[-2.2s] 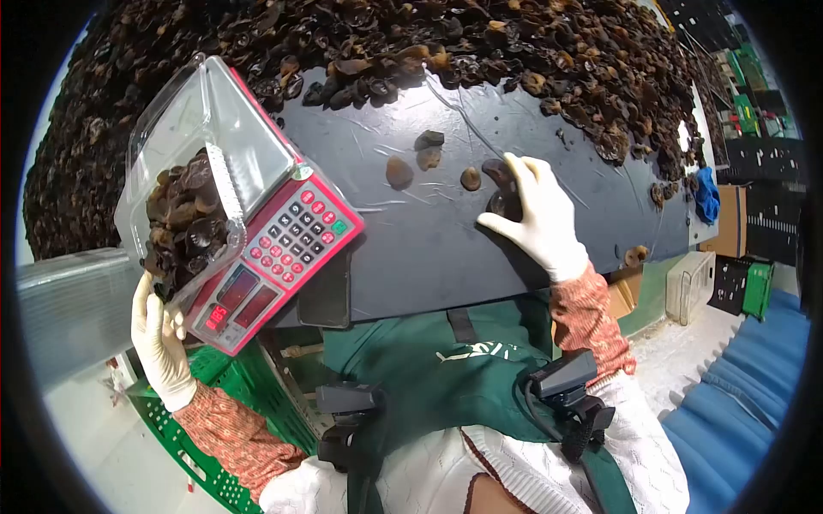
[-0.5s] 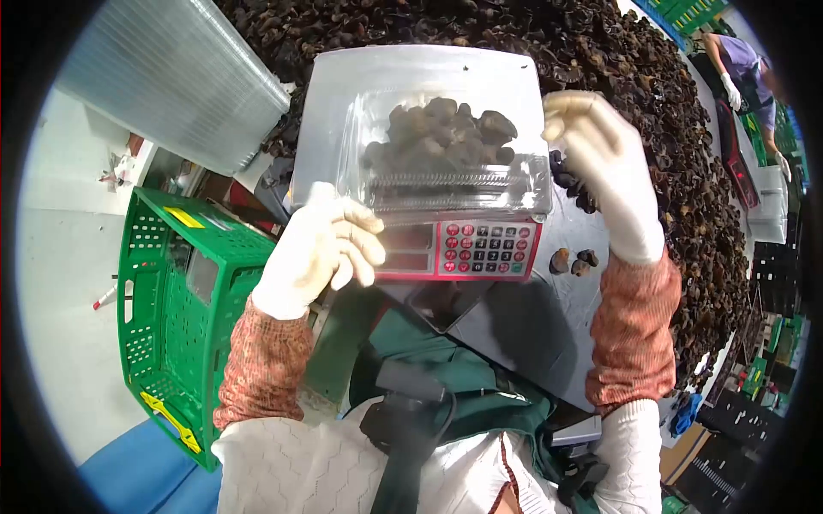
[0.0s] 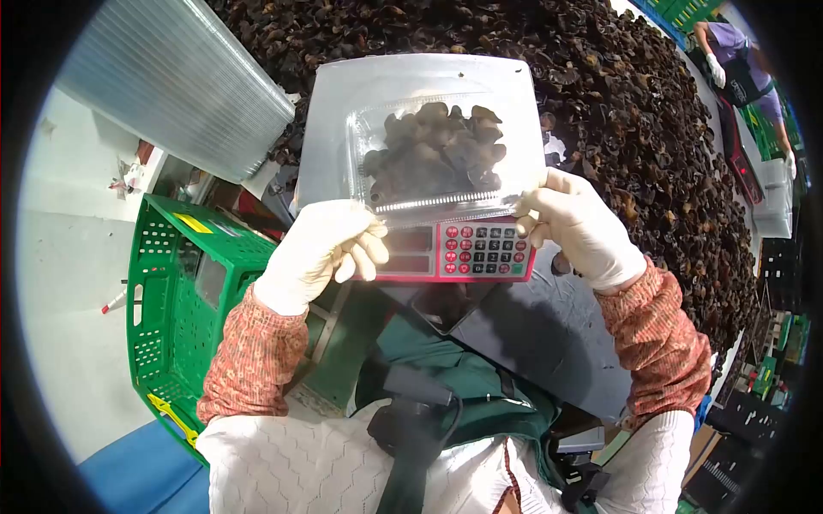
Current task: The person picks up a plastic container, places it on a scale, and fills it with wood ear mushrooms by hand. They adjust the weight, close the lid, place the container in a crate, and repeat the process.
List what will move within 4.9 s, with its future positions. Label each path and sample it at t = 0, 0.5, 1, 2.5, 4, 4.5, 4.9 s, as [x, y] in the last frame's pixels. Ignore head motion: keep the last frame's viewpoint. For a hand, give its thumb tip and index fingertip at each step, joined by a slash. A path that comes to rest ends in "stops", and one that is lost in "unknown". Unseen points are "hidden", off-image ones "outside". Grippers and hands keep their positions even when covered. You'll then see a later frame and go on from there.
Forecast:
clear plastic clamshell container: [437, 157] [437, 154] [246, 169] [235, 281] hidden hidden hidden
left hand: [362, 214]/[375, 232] [352, 210]/[370, 232] [157, 309]/[180, 251] [233, 246]/[234, 245] unknown
right hand: [525, 195]/[521, 197] [526, 193]/[525, 197] [365, 213]/[370, 182] [539, 255]/[523, 241] [623, 298]/[607, 285] [618, 298]/[601, 287] [614, 293]/[596, 283]

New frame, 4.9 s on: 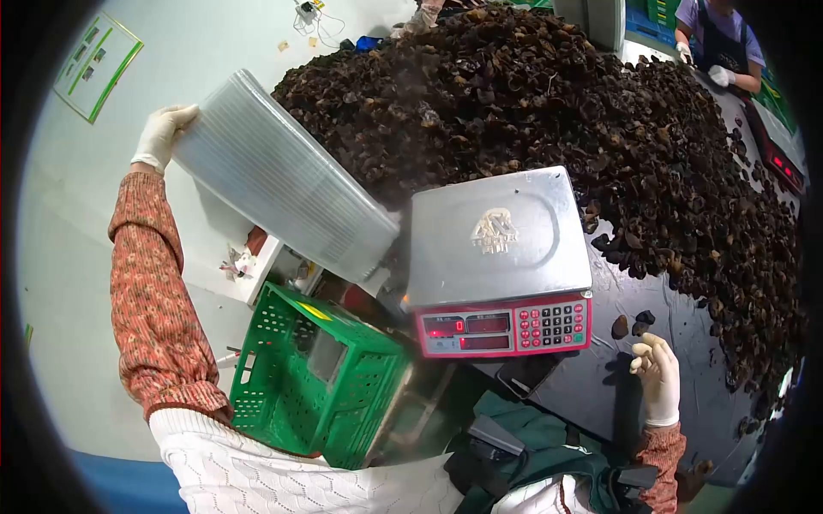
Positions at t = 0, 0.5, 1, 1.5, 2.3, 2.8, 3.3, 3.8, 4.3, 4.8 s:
clear plastic clamshell container: [210, 111] [171, 13] [513, 250] stops
left hand: [196, 107]/[198, 112] [200, 52]/[207, 44] [517, 324]/[532, 286] [624, 338]/[634, 327] [518, 226]/[509, 207] [645, 359]/[659, 342] [640, 389]/[663, 361] [638, 391]/[662, 361] [639, 389]/[663, 360] [635, 375]/[656, 347]
right hand: [660, 342]/[645, 338] [665, 354]/[651, 346] [700, 408]/[695, 398] [642, 336]/[645, 326] [641, 413]/[653, 395] [653, 380]/[680, 356] [719, 454]/[739, 451] [717, 315]/[728, 300] [735, 379]/[752, 364] [678, 389]/[689, 365]

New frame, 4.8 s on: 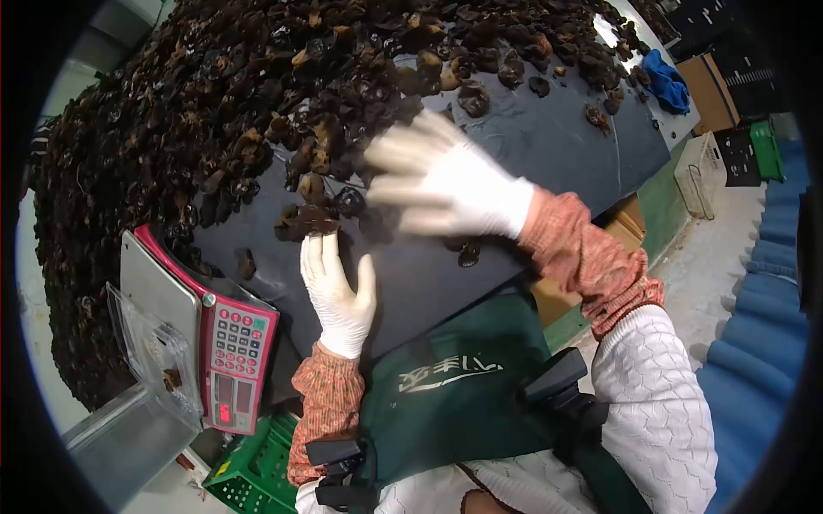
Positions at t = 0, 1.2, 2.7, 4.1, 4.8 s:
left hand: [358, 259]/[328, 223] [381, 321]/[304, 286] [372, 304]/[284, 274] [366, 309]/[277, 276] [363, 305]/[277, 274]
right hand: [410, 219]/[381, 189] [465, 268]/[463, 226] [290, 243]/[264, 211] [360, 246]/[337, 210] [461, 230]/[440, 206]

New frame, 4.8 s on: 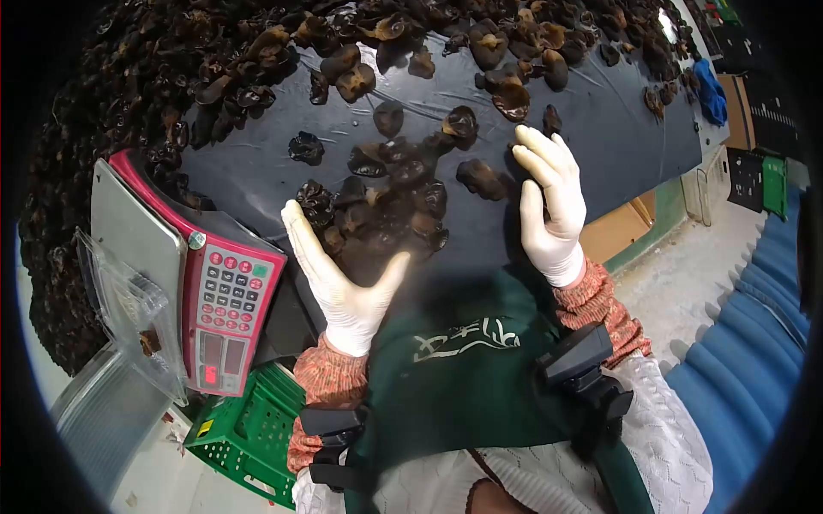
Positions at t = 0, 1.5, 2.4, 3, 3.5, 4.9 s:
right hand: [528, 183]/[517, 151] [456, 172]/[457, 110] [307, 229]/[300, 202] [406, 41]/outside [430, 81]/[412, 59] [631, 173]/[628, 153]

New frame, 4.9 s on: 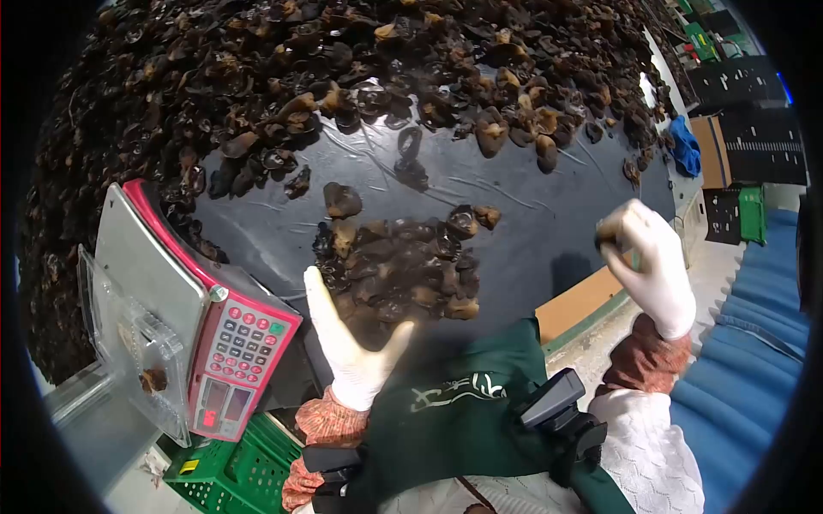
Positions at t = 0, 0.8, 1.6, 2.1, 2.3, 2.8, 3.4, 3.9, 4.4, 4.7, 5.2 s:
large handful of wood ear mushrooms: [399, 270] [399, 270] [399, 270] [399, 270] [399, 270] [399, 270] [405, 266] [392, 258] [310, 247] [126, 379] [150, 360]
left hand: [399, 324]/[314, 274] [402, 324]/[319, 274] [397, 323]/[311, 274] [390, 324]/[313, 274] [393, 324]/[315, 275] [402, 320]/[314, 272] [418, 332]/[327, 277] [389, 293]/[343, 213] [312, 307]/[236, 233] [151, 398]/[97, 372] [143, 411]/[110, 396]
right hand: [608, 248]/[605, 232] [574, 233]/[571, 201] [469, 131]/[473, 114] [607, 267]/[610, 247] [576, 185]/[589, 170] [467, 224]/[450, 195] [484, 298]/[463, 195] [417, 283]/[368, 216] [310, 282]/[261, 253] [134, 376]/[103, 364] [122, 320]/[96, 271]

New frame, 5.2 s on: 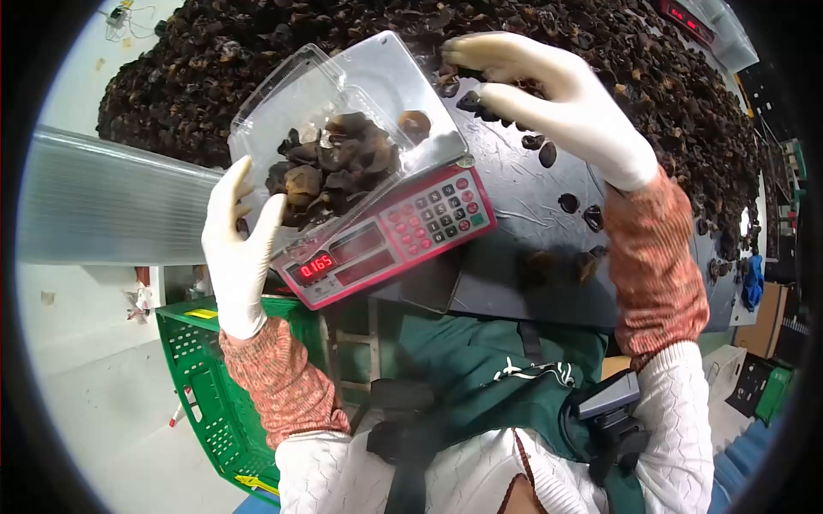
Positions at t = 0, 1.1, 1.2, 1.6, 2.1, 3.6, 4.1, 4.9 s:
left hand: [280, 202]/[248, 164] [246, 217]/[222, 185] [223, 230]/[200, 205] [223, 255]/[200, 229] [224, 245]/[200, 229] [293, 248]/[319, 257] [238, 241]/[301, 251] [280, 244]/[304, 247]
right hand: [482, 93]/[460, 53] [544, 233]/[538, 223] [540, 209]/[534, 197] [296, 192]/[287, 161] [415, 132]/[413, 117] [349, 46]/[348, 46] [387, 104]/[387, 81] [344, 130]/[349, 115]

